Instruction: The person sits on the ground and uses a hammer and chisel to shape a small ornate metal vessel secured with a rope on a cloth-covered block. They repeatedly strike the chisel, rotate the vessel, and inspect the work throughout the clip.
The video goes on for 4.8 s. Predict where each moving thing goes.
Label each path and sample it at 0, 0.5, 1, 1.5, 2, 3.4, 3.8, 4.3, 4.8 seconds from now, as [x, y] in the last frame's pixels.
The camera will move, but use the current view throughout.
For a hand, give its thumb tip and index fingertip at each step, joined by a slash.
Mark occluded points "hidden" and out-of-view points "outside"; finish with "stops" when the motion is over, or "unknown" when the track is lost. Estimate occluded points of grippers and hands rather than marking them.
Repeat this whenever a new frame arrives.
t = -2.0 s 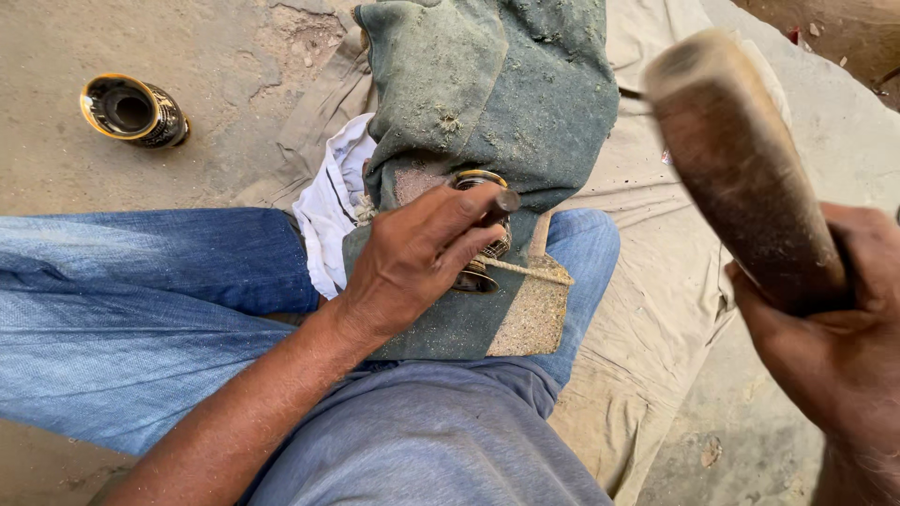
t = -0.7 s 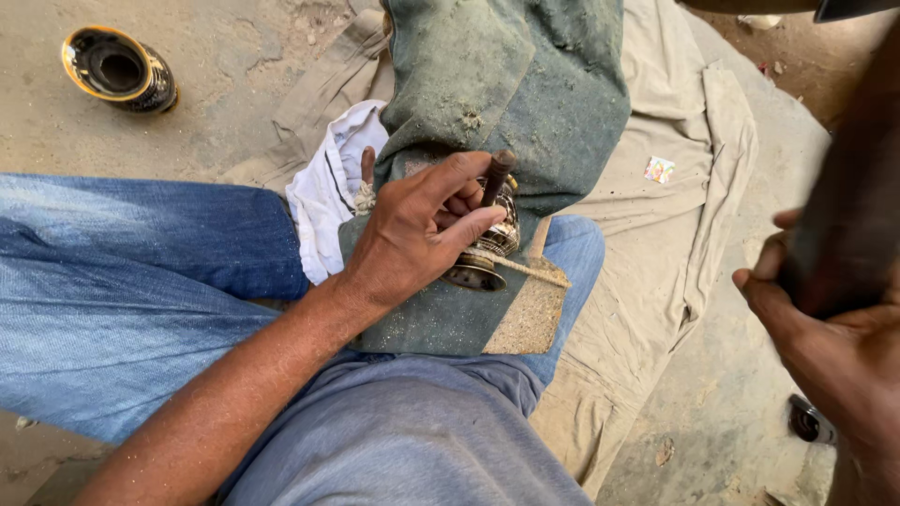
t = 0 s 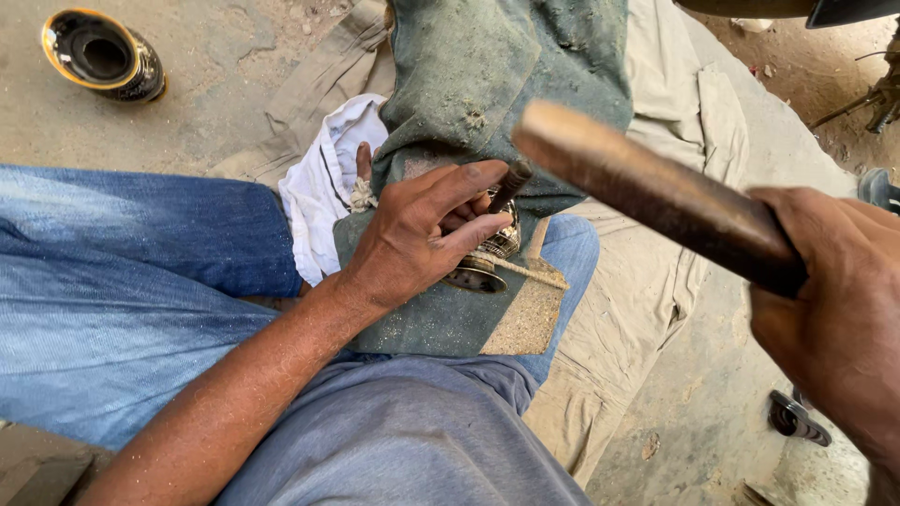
dark wooden mallet stick: [668, 201] [841, 154] [591, 223] [676, 235] [730, 328] [704, 269] [755, 362] [705, 221] [689, 231]
dark metal chisel: [506, 190] [514, 196] [448, 272] [520, 235] [563, 231] [563, 230] [530, 197] [545, 209] [550, 215]
left hand: [502, 228]/[505, 168] [508, 232]/[516, 175] [448, 286]/[455, 254] [518, 268]/[527, 230] [548, 253]/[571, 214] [536, 253]/[572, 212] [528, 239]/[540, 183] [533, 241]/[550, 184] [533, 244]/[557, 194]
right hand: [751, 245]/[756, 206] [748, 270]/[754, 227] [553, 309]/[552, 251] [608, 308]/[619, 262] [637, 354]/[680, 309] [643, 342]/[686, 280] [710, 346]/[741, 316] [666, 325]/[679, 315] [665, 325]/[693, 314]

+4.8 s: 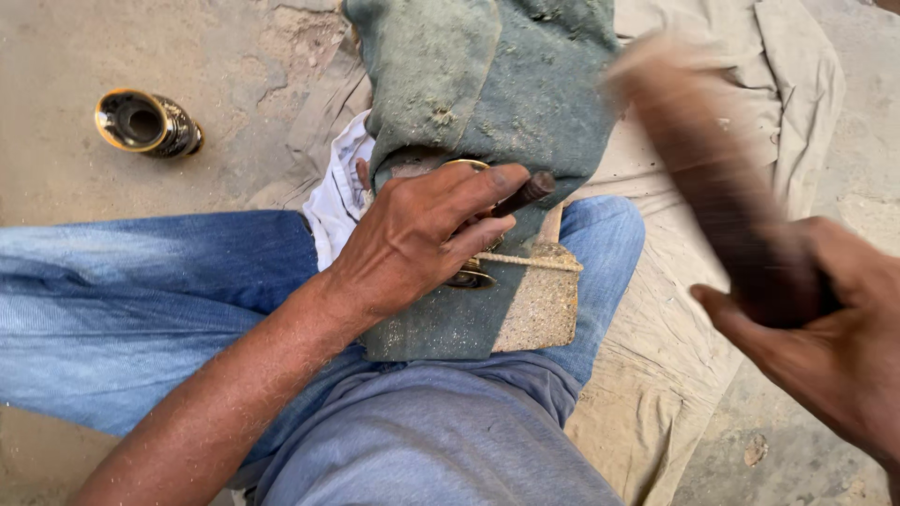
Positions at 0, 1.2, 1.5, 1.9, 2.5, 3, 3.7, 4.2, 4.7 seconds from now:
dark wooden mallet stick: [720, 190] [762, 112] [678, 207] [711, 213] [665, 97] [627, 139] [646, 120] [546, 215] [669, 266]
dark metal chisel: [520, 197] [482, 186] [485, 189] [485, 201] [461, 182] [453, 188] [367, 185] [464, 313] [356, 176]
ornate black and gold metal vase: [470, 225] [470, 225] [470, 225] [470, 225] [470, 225] [470, 225] [470, 225] [451, 212] [449, 223]
left hand: [509, 232]/[522, 172] [483, 221]/[479, 159] [482, 220]/[481, 163] [481, 225]/[480, 173] [466, 217]/[459, 157] [461, 220]/[449, 168] [407, 224]/[396, 190] [442, 301]/[469, 257] [366, 203]/[373, 175]
right hand: [702, 307]/[737, 290] [725, 241]/[744, 176] [719, 252]/[744, 171] [742, 282]/[758, 210] [704, 194]/[715, 74] [714, 220]/[713, 110] [630, 252]/[649, 185] [521, 276]/[516, 226] [613, 304]/[631, 271]

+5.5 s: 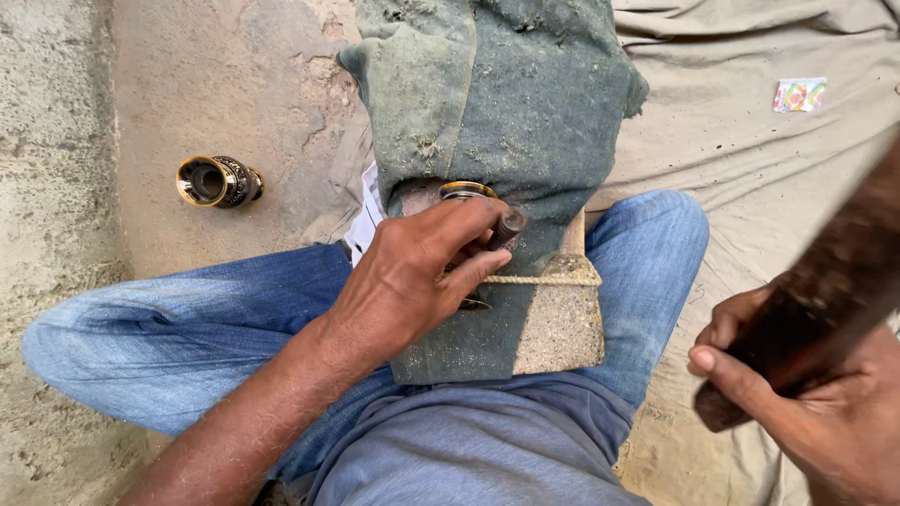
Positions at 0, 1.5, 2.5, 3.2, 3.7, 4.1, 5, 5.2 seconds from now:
dark wooden mallet stick: [823, 288] [660, 289] [667, 267] [669, 269] [701, 196] [666, 205] [755, 177] outside
dark metal chisel: [502, 232] [538, 246] [496, 233] [500, 237] [481, 222] [468, 217] [478, 224] [439, 220]
left hand: [506, 264]/[505, 216] [515, 271]/[539, 222] [496, 257]/[499, 199] [491, 261]/[499, 210] [479, 254]/[472, 197] [473, 247]/[457, 189] [477, 254]/[472, 203] [457, 252]/[446, 199]
right hand: [696, 356]/[726, 316] [674, 352]/[721, 334] [713, 344]/[752, 309] [692, 355]/[735, 329] [760, 265]/[780, 224] [770, 250]/[767, 190] [778, 281]/[797, 219] [773, 282]/[810, 240]

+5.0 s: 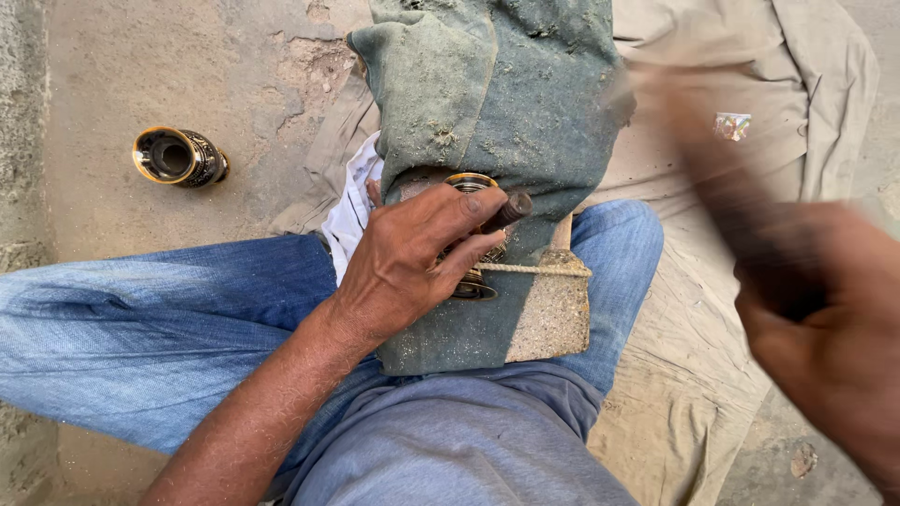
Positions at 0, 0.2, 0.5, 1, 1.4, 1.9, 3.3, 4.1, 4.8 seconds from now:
dark wooden mallet stick: [731, 190] [851, 249] [696, 146] [668, 106] [654, 156] [686, 98] [653, 77] [671, 205] [761, 190]
dark metal chisel: [503, 215] [472, 208] [452, 187] [468, 193] [473, 196] [442, 181] [415, 218] [492, 205] [531, 206]
left hand: [498, 243]/[502, 196] [484, 240]/[483, 189] [473, 223]/[452, 177] [477, 228]/[461, 171] [478, 229]/[465, 170] [460, 216]/[436, 167] [433, 257]/[420, 210] [495, 241]/[497, 200] [522, 238]/[532, 184]
right hand: [746, 275]/[763, 225] [742, 276]/[772, 243] [768, 240]/[794, 177] [749, 207]/[741, 146] [749, 208]/[763, 164] [771, 197]/[780, 140] [651, 234]/[676, 185] [620, 303]/[630, 263] [723, 287]/[760, 226]

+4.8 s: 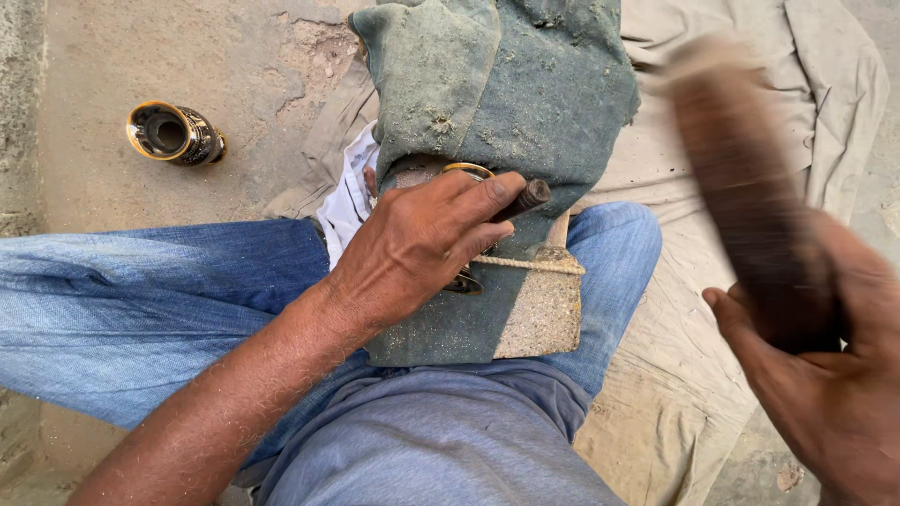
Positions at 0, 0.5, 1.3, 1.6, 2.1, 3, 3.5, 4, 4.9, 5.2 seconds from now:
dark wooden mallet stick: [757, 200] [744, 214] [817, 296] [800, 276] [789, 261] [779, 238] [794, 133] [698, 210] [678, 113] [681, 101]
dark metal chisel: [517, 204] [521, 205] [536, 209] [544, 217] [547, 225] [464, 177] [480, 187] [490, 191] [458, 167] [461, 171]
left hand: [507, 236]/[520, 181] [506, 235]/[524, 180] [516, 240]/[529, 197] [518, 244]/[545, 197] [524, 247]/[551, 207] [470, 219]/[462, 155] [482, 225]/[479, 163] [483, 225]/[488, 162] [466, 210]/[451, 143] [468, 212]/[458, 145]
right hand: [712, 298]/[753, 236] [696, 311]/[732, 241] [694, 341]/[761, 293] [663, 343]/[701, 306] [655, 340]/[695, 319] [687, 324]/[725, 287] [794, 250]/[824, 205] [778, 266]/[793, 206] [792, 217]/[792, 143] [771, 206]/[776, 135]

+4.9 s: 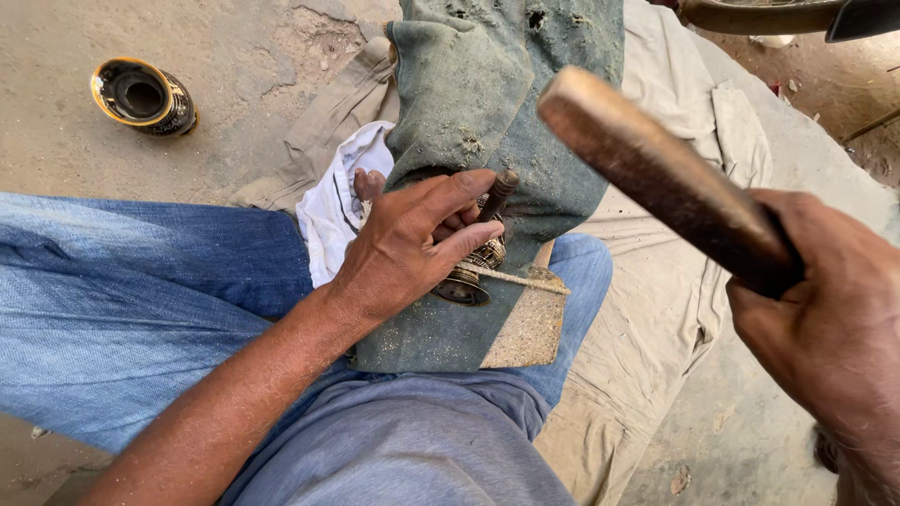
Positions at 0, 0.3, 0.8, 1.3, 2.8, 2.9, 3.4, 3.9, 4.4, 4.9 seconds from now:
dark wooden mallet stick: [675, 183] [683, 175] [688, 206] [681, 204] [650, 254] [717, 216] [675, 243] [815, 205] [800, 144] [718, 167]
dark metal chisel: [495, 198] [496, 201] [501, 207] [436, 249] [519, 220] [525, 216] [528, 222] [498, 202] [496, 196] [501, 202]
left hand: [495, 236]/[494, 176] [495, 238]/[498, 179] [494, 242]/[505, 186] [439, 282]/[440, 239] [511, 247]/[523, 194] [513, 247]/[526, 194] [511, 250]/[529, 202] [500, 238]/[503, 182] [495, 238]/[497, 176] [497, 238]/[505, 181]
right hand: [751, 277]/[757, 221] [741, 267]/[752, 216] [736, 279]/[749, 242] [604, 300]/[618, 265] [720, 310]/[739, 267] [718, 311]/[735, 269] [705, 315]/[721, 282] [715, 294]/[749, 261] [740, 260]/[765, 241] [723, 272]/[733, 233]

